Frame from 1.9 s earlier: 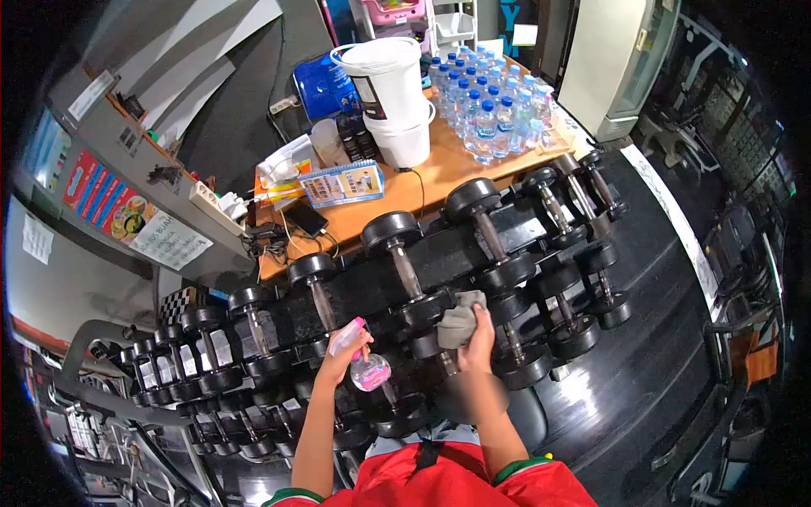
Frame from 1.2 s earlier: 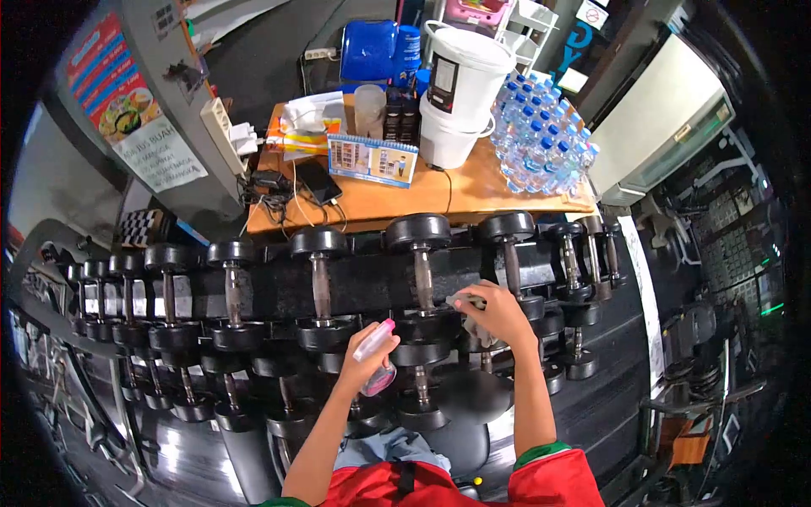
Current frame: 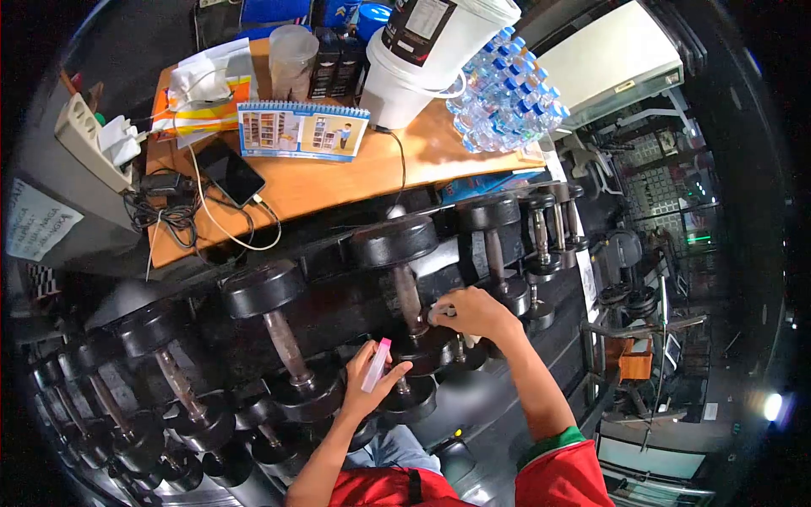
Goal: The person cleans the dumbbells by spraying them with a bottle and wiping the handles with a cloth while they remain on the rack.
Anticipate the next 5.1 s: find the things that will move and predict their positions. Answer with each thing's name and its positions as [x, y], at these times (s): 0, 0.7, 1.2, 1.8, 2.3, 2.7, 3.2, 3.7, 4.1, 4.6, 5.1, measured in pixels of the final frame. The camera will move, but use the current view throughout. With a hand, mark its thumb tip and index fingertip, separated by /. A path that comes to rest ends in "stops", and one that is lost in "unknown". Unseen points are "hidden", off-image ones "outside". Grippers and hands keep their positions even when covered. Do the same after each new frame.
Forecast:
clear spray bottle with pink nozzle: [375, 375] [371, 378] [374, 384] [371, 387] [379, 389] [399, 398] [403, 366] [382, 394] stops
grey cleaning cloth: [456, 324] [411, 347] [422, 349] [447, 350] [453, 320] [469, 332] [488, 347] [432, 288] [422, 319] [416, 301] [402, 312]
left hand: [410, 365]/[387, 364] [397, 363]/[381, 358] [397, 371]/[383, 367] [393, 375]/[389, 373] [402, 371]/[395, 370] [423, 362]/[412, 370] [423, 328]/[407, 341] [406, 355]/[392, 351] [390, 357]/[383, 348] [389, 358]/[386, 353] [386, 358]/[383, 346]
right hand: [438, 319]/[438, 311] [396, 341]/[393, 333] [403, 339]/[398, 335] [421, 349]/[418, 339] [431, 315]/[426, 298] [453, 330]/[442, 320] [480, 334]/[474, 321] [429, 290]/[423, 275] [426, 330]/[415, 322] [413, 304]/[401, 297] [392, 296]/[388, 292]

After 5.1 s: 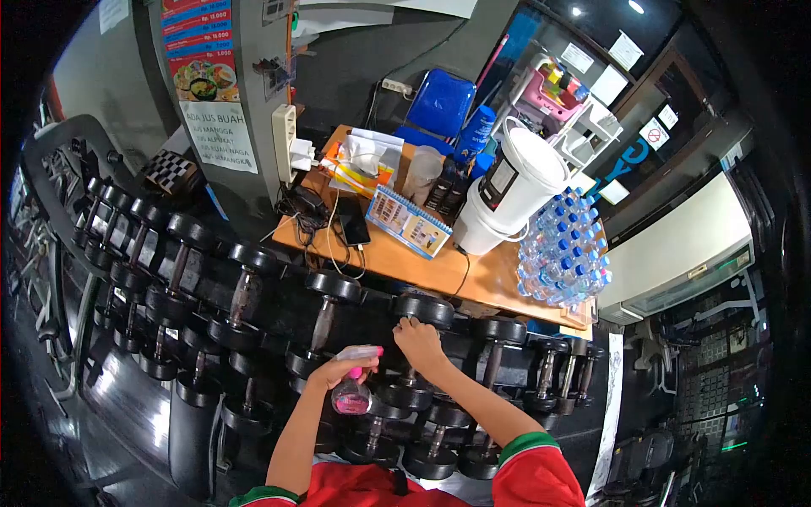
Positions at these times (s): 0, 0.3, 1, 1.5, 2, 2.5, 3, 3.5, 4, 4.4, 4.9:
clear spray bottle with pink nozzle: [352, 385] [352, 385] [356, 387] [359, 390] [358, 389] [363, 373] [397, 352] [380, 363] [364, 363] stops
grey cleaning cloth: [405, 357] [398, 361] [440, 355] [429, 375] [425, 372] [430, 385] [437, 394] [430, 337] [435, 346] stops
left hand: [375, 362]/[379, 360] [376, 362]/[376, 365] [375, 360]/[373, 369] [375, 358]/[372, 365] [374, 357]/[372, 363] [390, 340]/[383, 351] [418, 341]/[404, 340] [400, 347]/[396, 351] [377, 340]/[374, 340] stops
right hand: [404, 339]/[404, 335] [405, 373]/[405, 369] [439, 338]/[442, 328] [422, 378]/[419, 370] [420, 375]/[426, 368] [446, 372]/[437, 366] [439, 386]/[443, 375] [428, 334]/[437, 328] [439, 335]/[448, 336] stops

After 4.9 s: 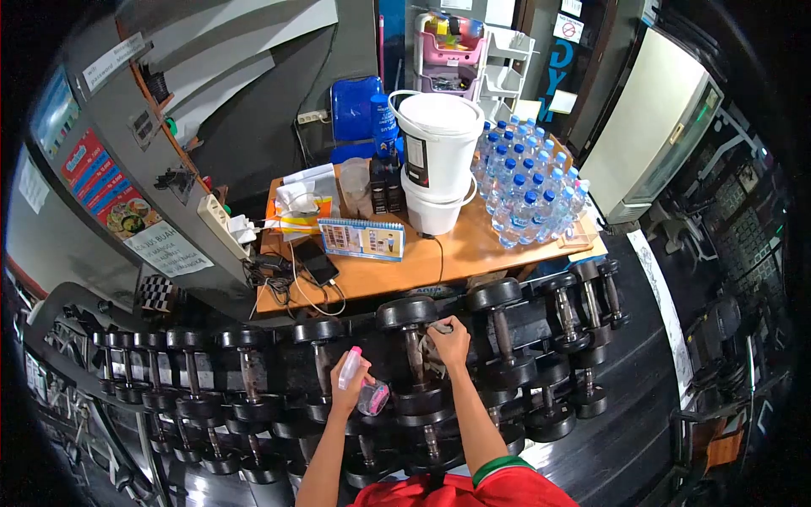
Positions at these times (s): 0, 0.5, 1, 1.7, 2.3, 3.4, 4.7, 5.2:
clear spray bottle with pink nozzle: [365, 387] [364, 386] [361, 386] [360, 386] [365, 386] [364, 368] [353, 366] [348, 361]
grey cleaning cloth: [433, 347] [410, 341] [411, 355] [409, 355] [436, 321] [438, 327] [385, 321] [386, 327]
left hand: [366, 363]/[366, 363] [367, 364]/[365, 366] [369, 366]/[365, 367] [367, 366]/[365, 367] [364, 362]/[366, 363] [357, 338]/[364, 341] [349, 340]/[356, 343] [343, 340]/[349, 340]
right hand: [431, 326]/[440, 328] [401, 336]/[410, 331] [387, 347]/[387, 335] [384, 349]/[377, 335] [443, 304]/[444, 291] [438, 319]/[441, 306] [380, 314]/[380, 316] [377, 316]/[378, 314]

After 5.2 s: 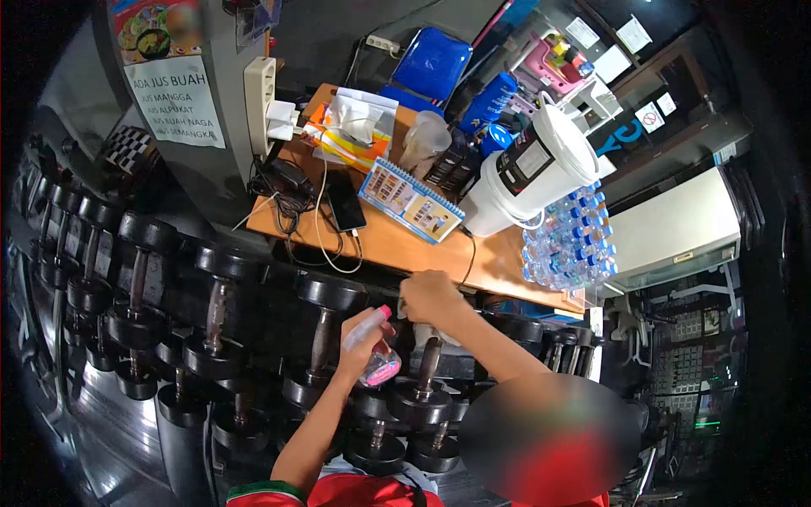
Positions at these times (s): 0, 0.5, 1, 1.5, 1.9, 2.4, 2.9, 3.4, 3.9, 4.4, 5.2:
clear spray bottle with pink nozzle: [376, 354] [392, 336] [403, 328] [404, 325] [404, 324] [405, 328] [403, 336] [410, 349] [465, 442] [480, 444] [462, 436]
grey cleaning cloth: [418, 322] [490, 306] [455, 287] [457, 289] [448, 289] [469, 300] [485, 302] [507, 386] [513, 451] [511, 454] [523, 424]
left hand: [380, 326]/[384, 327] [418, 312]/[415, 317] [414, 309]/[412, 318] [412, 312]/[409, 319] [409, 312]/[409, 319] [409, 309]/[409, 317] [407, 307]/[410, 317] [444, 319]/[442, 321] [518, 428]/[505, 426] [519, 427]/[507, 426] [496, 419]/[489, 410]
right hand: [413, 306]/[413, 302] [483, 294]/[480, 292] [442, 281]/[435, 277] [461, 299]/[447, 290] [442, 290]/[435, 291] [462, 301]/[455, 299] [482, 307]/[474, 301] [530, 355]/[518, 355] [534, 445]/[533, 430] [521, 448]/[524, 439] [520, 425]/[534, 413]

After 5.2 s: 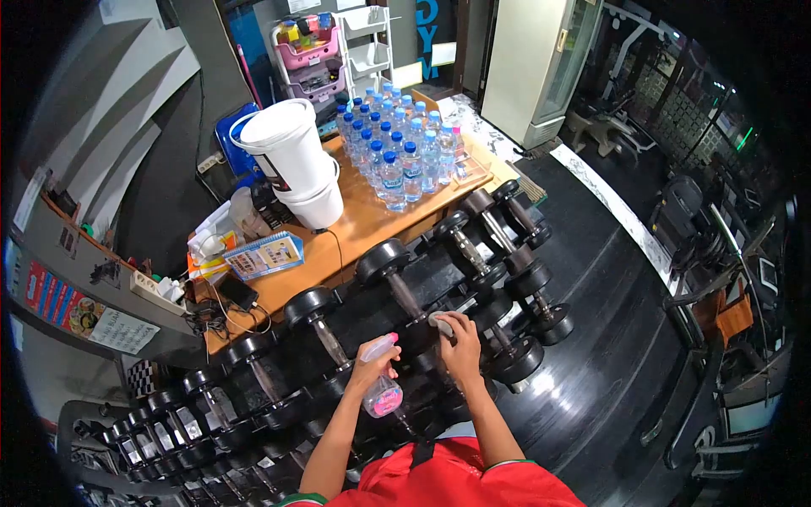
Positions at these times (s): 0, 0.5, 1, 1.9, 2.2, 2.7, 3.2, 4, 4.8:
clear spray bottle with pink nozzle: [381, 383] [382, 381] [386, 377] [382, 377] [378, 379] [374, 383] [365, 385] [378, 385] [384, 385]
grey cleaning cloth: [442, 333] [439, 327] [447, 335] [417, 343] [436, 332] [427, 339] [425, 329] [456, 355] [414, 363]
left hand: [399, 349]/[397, 345] [396, 350]/[397, 353] [394, 349]/[392, 351] [392, 349]/[393, 351] [388, 349]/[390, 354] [351, 345]/[366, 354] [333, 347]/[353, 357] [364, 346]/[374, 360] [379, 351]/[386, 360]
right hand: [444, 335]/[441, 317] [440, 333]/[437, 320] [452, 313]/[445, 313] [424, 355]/[413, 340] [440, 335]/[434, 320] [396, 348]/[396, 345] [390, 347]/[391, 340] [461, 330]/[460, 326] [428, 346]/[429, 339]

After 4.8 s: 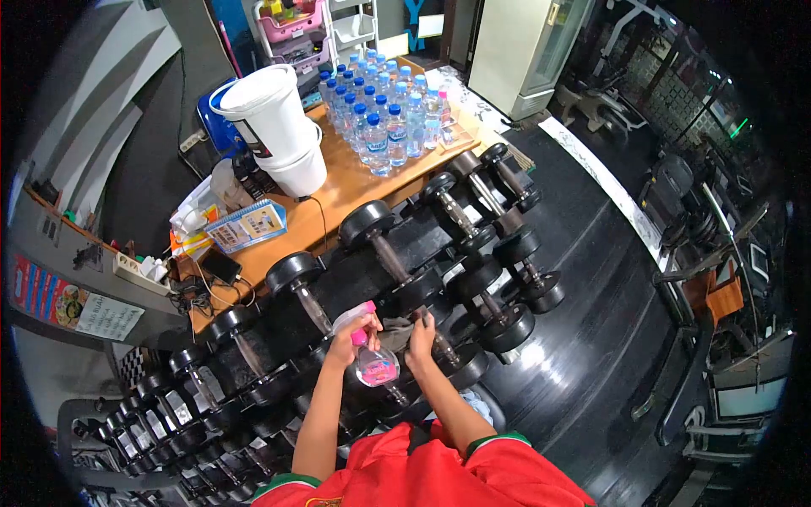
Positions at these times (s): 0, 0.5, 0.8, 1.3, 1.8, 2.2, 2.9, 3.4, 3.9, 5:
clear spray bottle with pink nozzle: [371, 352] [373, 351] [374, 351] [376, 350] [376, 350] [372, 351] [377, 333] [369, 323] stops
grey cleaning cloth: [402, 331] [431, 313] [415, 326] [436, 308] [406, 329] [417, 336] [427, 264] [430, 267] [428, 266] [420, 272]
right hand: [416, 312]/[417, 305] [444, 295]/[445, 292] [423, 312]/[423, 313] [446, 296]/[447, 297] [415, 311]/[418, 311] [427, 318]/[419, 315] [421, 262]/[418, 258] [418, 269]/[419, 262] [421, 268]/[419, 259] [379, 294]/[379, 289]

